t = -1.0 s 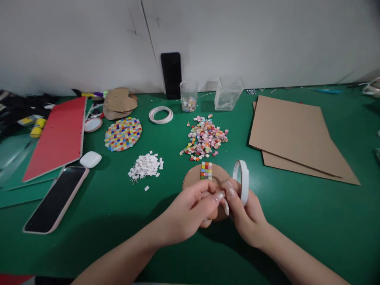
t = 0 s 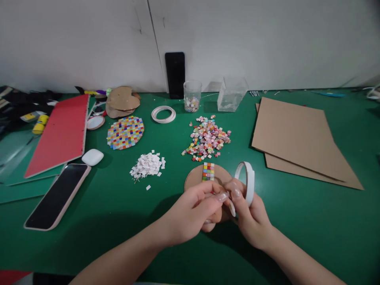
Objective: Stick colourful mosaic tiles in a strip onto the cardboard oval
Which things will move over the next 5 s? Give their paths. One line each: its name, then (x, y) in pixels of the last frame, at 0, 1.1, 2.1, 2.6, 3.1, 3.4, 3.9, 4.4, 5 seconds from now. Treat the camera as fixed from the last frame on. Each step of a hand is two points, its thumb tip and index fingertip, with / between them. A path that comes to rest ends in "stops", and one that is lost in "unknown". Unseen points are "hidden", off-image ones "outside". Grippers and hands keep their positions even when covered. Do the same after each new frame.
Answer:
white tape roll: (245, 184) (244, 185) (244, 184) (238, 183) (231, 186) stops
orange mosaic tile: hidden hidden hidden hidden (234, 193) (238, 193) (240, 193) (235, 190) (227, 189)
small white backing paper piece: hidden hidden hidden hidden (223, 197) (214, 184) (192, 166) hidden hidden
left hand: (226, 194)/(221, 203) (226, 195)/(219, 203) (228, 197)/(220, 204) (224, 195)/(220, 205) (221, 199)/(216, 204) (210, 187)/(209, 192) (187, 169)/(190, 177) (152, 161)/(151, 165) (150, 159)/(151, 170)
right hand: (230, 188)/(230, 207) (227, 191)/(229, 210) (224, 191)/(228, 209) (224, 188)/(226, 208) (233, 181)/(235, 208) (236, 179)/(240, 206) (233, 185)/(240, 208) (229, 186)/(238, 209) (230, 178)/(229, 200)

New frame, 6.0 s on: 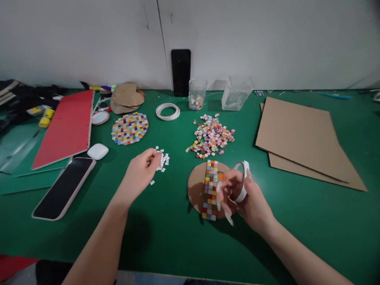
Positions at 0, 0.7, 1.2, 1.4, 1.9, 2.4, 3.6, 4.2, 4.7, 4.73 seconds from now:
white tape roll: (240, 182) (234, 183) (240, 177) (249, 173) (242, 173) (241, 174) (243, 175) (257, 176) (238, 181) (238, 181)
orange mosaic tile: (221, 177) (210, 184) hidden hidden hidden hidden hidden hidden hidden hidden
left hand: (162, 155)/(158, 166) (208, 183)/(203, 199) (208, 182)/(198, 196) (206, 186)/(199, 200) (204, 193)/(202, 206) (202, 193)/(201, 203) (195, 188)/(196, 198) (190, 182)/(193, 168) (190, 165)/(194, 155) (192, 164)/(196, 154)
right hand: (243, 174)/(223, 186) (220, 193)/(218, 207) (222, 180)/(221, 199) (228, 170)/(224, 187) (220, 171)/(218, 186) (219, 172)/(226, 189) (220, 171)/(224, 190) (229, 170)/(219, 166) (221, 187)/(210, 169) (221, 187)/(210, 169)

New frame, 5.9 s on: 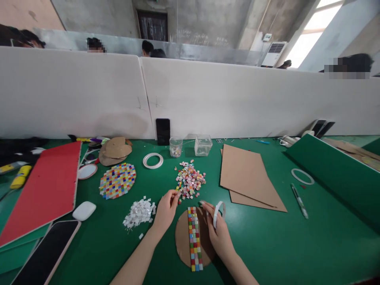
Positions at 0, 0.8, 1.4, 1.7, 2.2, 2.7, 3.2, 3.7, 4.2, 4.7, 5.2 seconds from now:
white tape roll: (219, 214) (220, 208) (223, 210) (225, 197) (221, 194) (221, 192) (208, 194) (185, 199) (190, 196) stops
small pale mosaic tile: hidden hidden hidden hidden (198, 193) (199, 192) (186, 193) (174, 194) (177, 194) (174, 195) hidden
left hand: (178, 194)/(180, 197) (169, 197)/(173, 189) (169, 194)/(169, 189) (171, 194)/(172, 190) (170, 194)/(171, 190) (171, 195)/(173, 190) (184, 195)/(188, 197) (172, 196)/(177, 196) (174, 202)/(181, 199) (172, 199)/(179, 201) (171, 198)/(178, 202)
right hand: (208, 215)/(202, 204) (206, 206)/(202, 198) (208, 204)/(203, 198) (206, 194)/(202, 187) (202, 198)/(200, 188) (201, 192)/(200, 192) (189, 192)/(190, 193) (176, 197)/(175, 199) (176, 196)/(174, 196) (172, 199)/(170, 200) (172, 198)/(168, 201)

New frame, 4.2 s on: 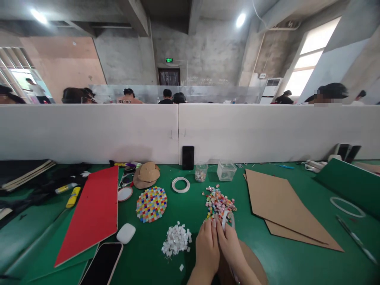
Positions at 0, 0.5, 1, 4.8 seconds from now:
right hand: (214, 219)/(209, 220) (211, 222)/(206, 225) (210, 222)/(204, 227) unknown

